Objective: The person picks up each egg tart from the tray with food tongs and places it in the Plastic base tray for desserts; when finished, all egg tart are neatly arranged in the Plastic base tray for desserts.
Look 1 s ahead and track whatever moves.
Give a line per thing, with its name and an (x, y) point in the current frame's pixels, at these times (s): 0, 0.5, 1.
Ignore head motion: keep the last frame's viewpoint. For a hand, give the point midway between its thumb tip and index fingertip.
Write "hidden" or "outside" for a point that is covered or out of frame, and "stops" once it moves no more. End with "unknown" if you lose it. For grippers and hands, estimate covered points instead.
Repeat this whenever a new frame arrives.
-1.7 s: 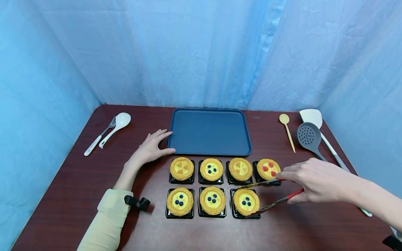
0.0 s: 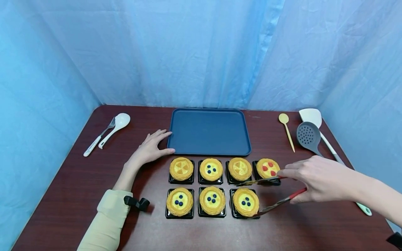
metal food tongs with red handles: (279, 191) (282, 138) (273, 123)
right hand: (285, 189) (289, 147) (282, 133)

